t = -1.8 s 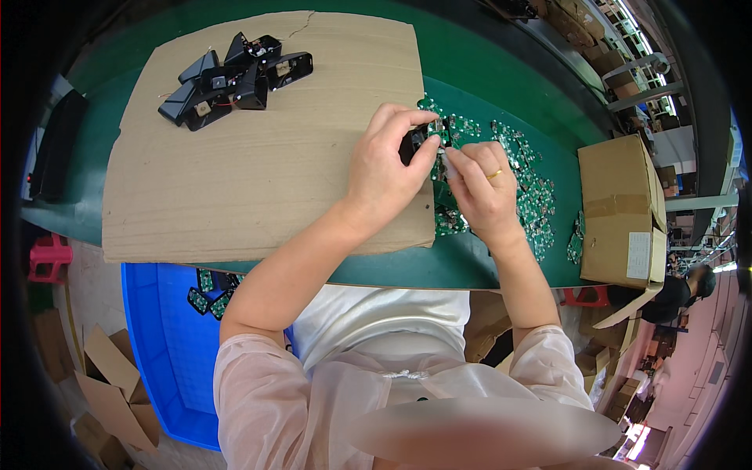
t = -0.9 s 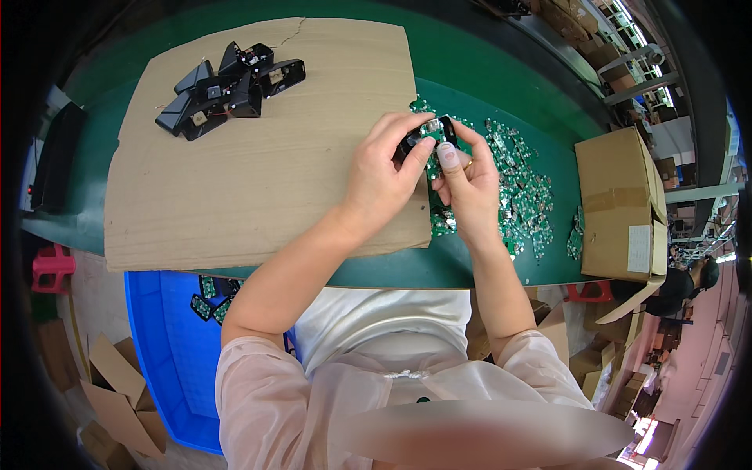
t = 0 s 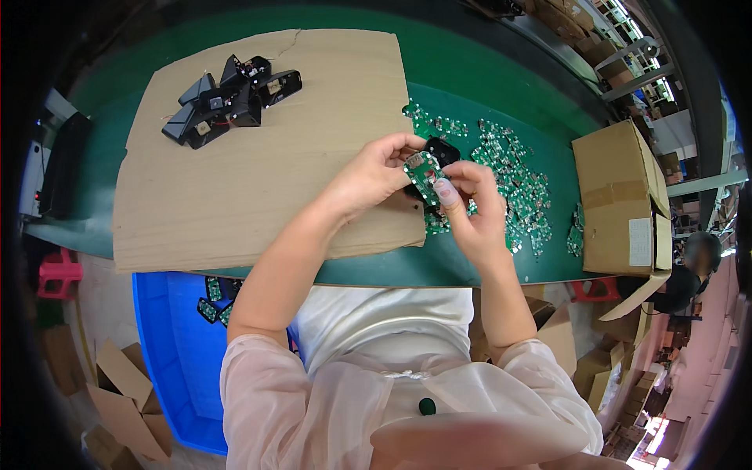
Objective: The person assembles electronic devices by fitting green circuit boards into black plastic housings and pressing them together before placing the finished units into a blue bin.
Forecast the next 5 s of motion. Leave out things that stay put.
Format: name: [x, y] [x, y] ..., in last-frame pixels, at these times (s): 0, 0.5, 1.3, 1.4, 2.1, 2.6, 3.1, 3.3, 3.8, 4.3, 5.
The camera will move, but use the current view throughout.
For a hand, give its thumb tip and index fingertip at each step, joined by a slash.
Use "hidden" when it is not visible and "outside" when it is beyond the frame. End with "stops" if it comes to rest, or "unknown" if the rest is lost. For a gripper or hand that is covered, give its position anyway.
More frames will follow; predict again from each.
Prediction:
black plastic housing: [436, 160] [431, 190] [417, 238] [411, 243] [277, 314] [206, 275] hidden hidden hidden hidden hidden
green circuit board: [425, 177] [418, 216] [419, 236] [411, 242] [277, 313] [206, 275] hidden hidden hidden hidden hidden
black plastic housing: [208, 130] [208, 130] [208, 130] [208, 130] [208, 130] [208, 130] [208, 130] [212, 129] [341, 193] [398, 122] [396, 145]
left hand: [429, 168]/[434, 151] [438, 196]/[431, 177] [424, 252]/[405, 205] [415, 255]/[397, 210] [271, 317]/[258, 303] [194, 270]/[191, 272] [189, 155]/[177, 135] [213, 129]/[204, 109] [331, 186]/[328, 169] [390, 120]/[388, 111] [391, 137]/[387, 131]
right hand: [438, 182]/[449, 170] [430, 226]/[438, 216] [431, 245]/[434, 239] [423, 251]/[424, 238] [342, 324]/[324, 289] [354, 299]/[345, 293] [359, 290]/[352, 284] [367, 286]/[359, 281] [397, 186]/[409, 149] [468, 132]/[465, 119] [474, 130]/[483, 120]

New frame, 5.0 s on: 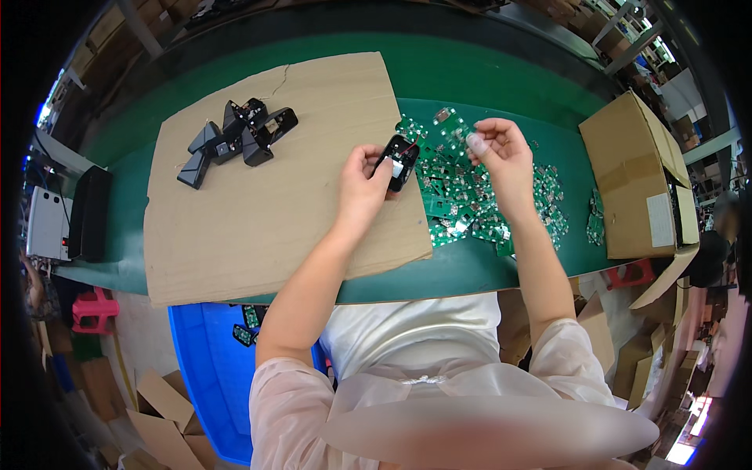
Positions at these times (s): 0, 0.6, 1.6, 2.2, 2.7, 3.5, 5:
black plastic housing: [396, 162] [397, 160] [400, 174] [400, 169] [400, 169] [407, 169] [413, 170]
green circuit board: [454, 127] [427, 148] [422, 169] [416, 169] [415, 168] [418, 170] [414, 190]
left hand: [390, 156]/[386, 150] [397, 154]/[389, 143] [411, 164]/[412, 154] [410, 160]/[408, 153] [408, 161]/[404, 151] [410, 160]/[405, 148] [416, 167]/[415, 158]
right hand: [468, 135]/[476, 123] [446, 151]/[454, 138] [430, 166]/[434, 165] [433, 173]/[434, 166] [434, 178]/[430, 166] [421, 167]/[423, 147] [429, 197]/[426, 183]

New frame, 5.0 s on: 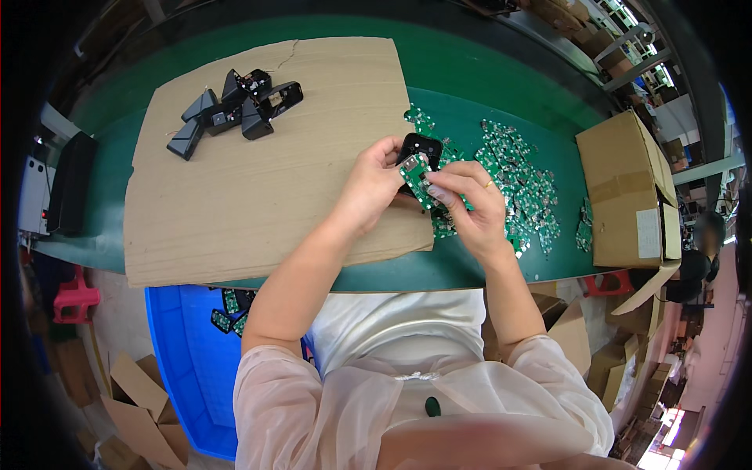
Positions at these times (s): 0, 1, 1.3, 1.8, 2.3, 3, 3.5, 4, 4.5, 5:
black plastic housing: [418, 160] [433, 160] [432, 162] [424, 204] [412, 239] [417, 260] [411, 261] [412, 261] [414, 260] [409, 265]
green circuit board: [419, 180] [434, 159] [432, 162] [425, 204] [412, 238] [419, 260] [417, 259] [421, 258] [424, 256] [417, 262]
left hand: [423, 157]/[421, 148] [439, 159]/[426, 150] [435, 158]/[424, 148] [425, 200]/[416, 180] [409, 248]/[402, 211] [414, 272]/[402, 233] [412, 277]/[396, 234] stops
right hand: [435, 189]/[435, 173] [449, 171]/[448, 157] [444, 176]/[448, 157] [425, 215]/[437, 171] [430, 249]/[429, 236] [437, 270]/[439, 262] [435, 263]/[438, 257] [439, 271]/[433, 258] [438, 275]/[431, 259] [434, 275]/[426, 261]

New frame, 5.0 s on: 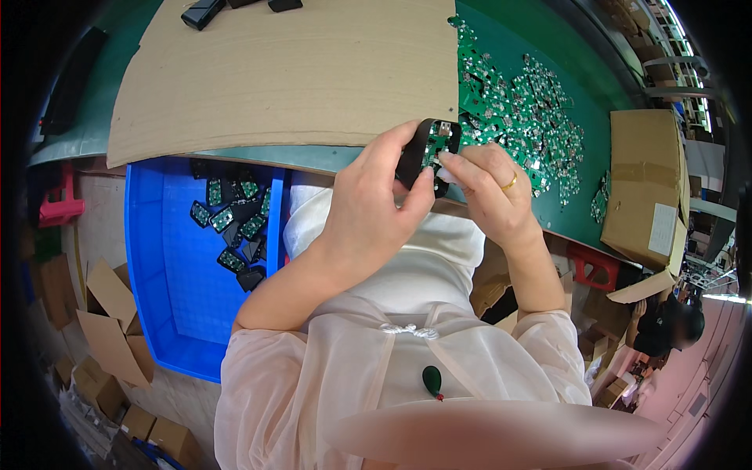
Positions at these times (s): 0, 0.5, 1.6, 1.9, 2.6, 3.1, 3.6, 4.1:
black plastic housing: [429, 156] [431, 155] [438, 158] [414, 159] [232, 203] hidden hidden hidden
green circuit board: [438, 154] [442, 153] [449, 153] [336, 173] [233, 203] hidden hidden hidden
black plastic housing: [203, 12] [203, 12] [203, 12] [203, 12] [204, 12] [204, 13] [335, 55] [462, 74]
left hand: [428, 174]/[420, 123] [430, 172]/[421, 123] [430, 184]/[426, 119] [406, 182]/[404, 126] [238, 198]/[232, 197] [214, 12]/[183, 9] [343, 82]/[295, 3] [434, 92]/[451, 50]
right hand: [453, 178]/[450, 155] [451, 169]/[455, 154] [458, 178]/[459, 161] [430, 172]/[437, 163] [386, 197]/[390, 184] [397, 193]/[404, 185] [428, 121]/[441, 96] [502, 84]/[509, 70]

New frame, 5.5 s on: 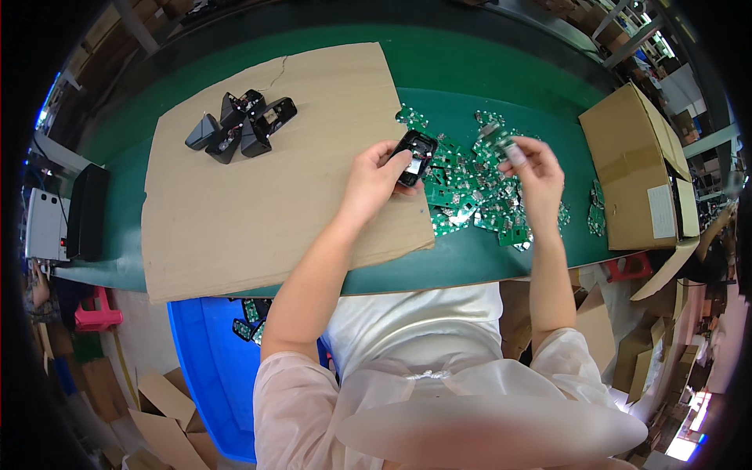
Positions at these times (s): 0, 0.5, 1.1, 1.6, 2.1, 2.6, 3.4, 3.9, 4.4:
black plastic housing: [412, 159] [409, 156] [432, 153] [416, 166] [413, 167] [409, 160] stops
green circuit board: [499, 139] [440, 167] [437, 155] [429, 171] [435, 168] [430, 164] stops
left hand: [407, 149]/[411, 150] [408, 147]/[411, 143] [421, 144]/[430, 135] [424, 157]/[426, 149] [425, 161]/[427, 151] [421, 154]/[420, 146] stops
right hand: [513, 150]/[512, 138] [451, 175]/[451, 161] [454, 163]/[455, 155] [440, 167]/[444, 157] [444, 166]/[450, 159] [448, 169]/[450, 162] [445, 177]/[442, 169] [444, 181]/[440, 176] [445, 176]/[444, 172]

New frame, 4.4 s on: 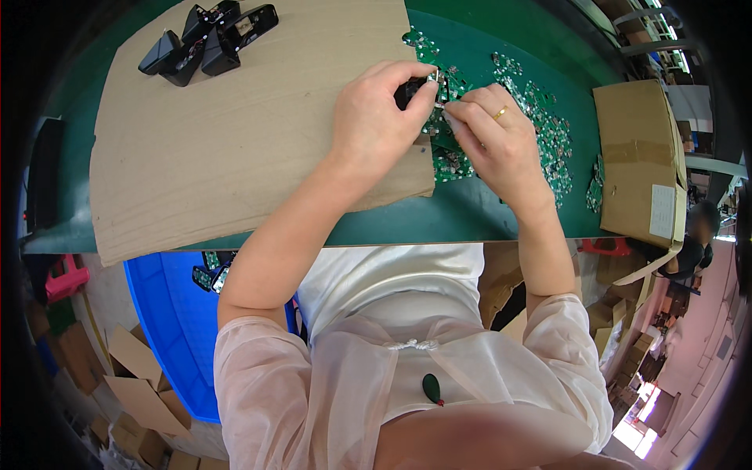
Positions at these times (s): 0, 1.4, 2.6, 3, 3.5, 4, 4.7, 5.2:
black plastic housing: [412, 93] [411, 98] [417, 82] [423, 85] [416, 76] [438, 92] [420, 83] [442, 82]
green circuit board: [437, 101] [426, 116] [435, 83] [437, 85] [431, 81] [436, 110] [441, 94] [444, 84]
left hand: [430, 87]/[427, 75] [423, 92]/[423, 89] [424, 68]/[423, 52] [422, 71]/[422, 54] [416, 63]/[418, 52] [433, 78]/[433, 72] [425, 72]/[421, 73] [442, 78]/[433, 70]
right hand: [457, 116]/[459, 111] [444, 120]/[444, 111] [449, 82]/[444, 54] [431, 83]/[437, 61] [450, 86]/[451, 59] [461, 111]/[471, 85] [449, 104]/[453, 92] [462, 92]/[465, 82]

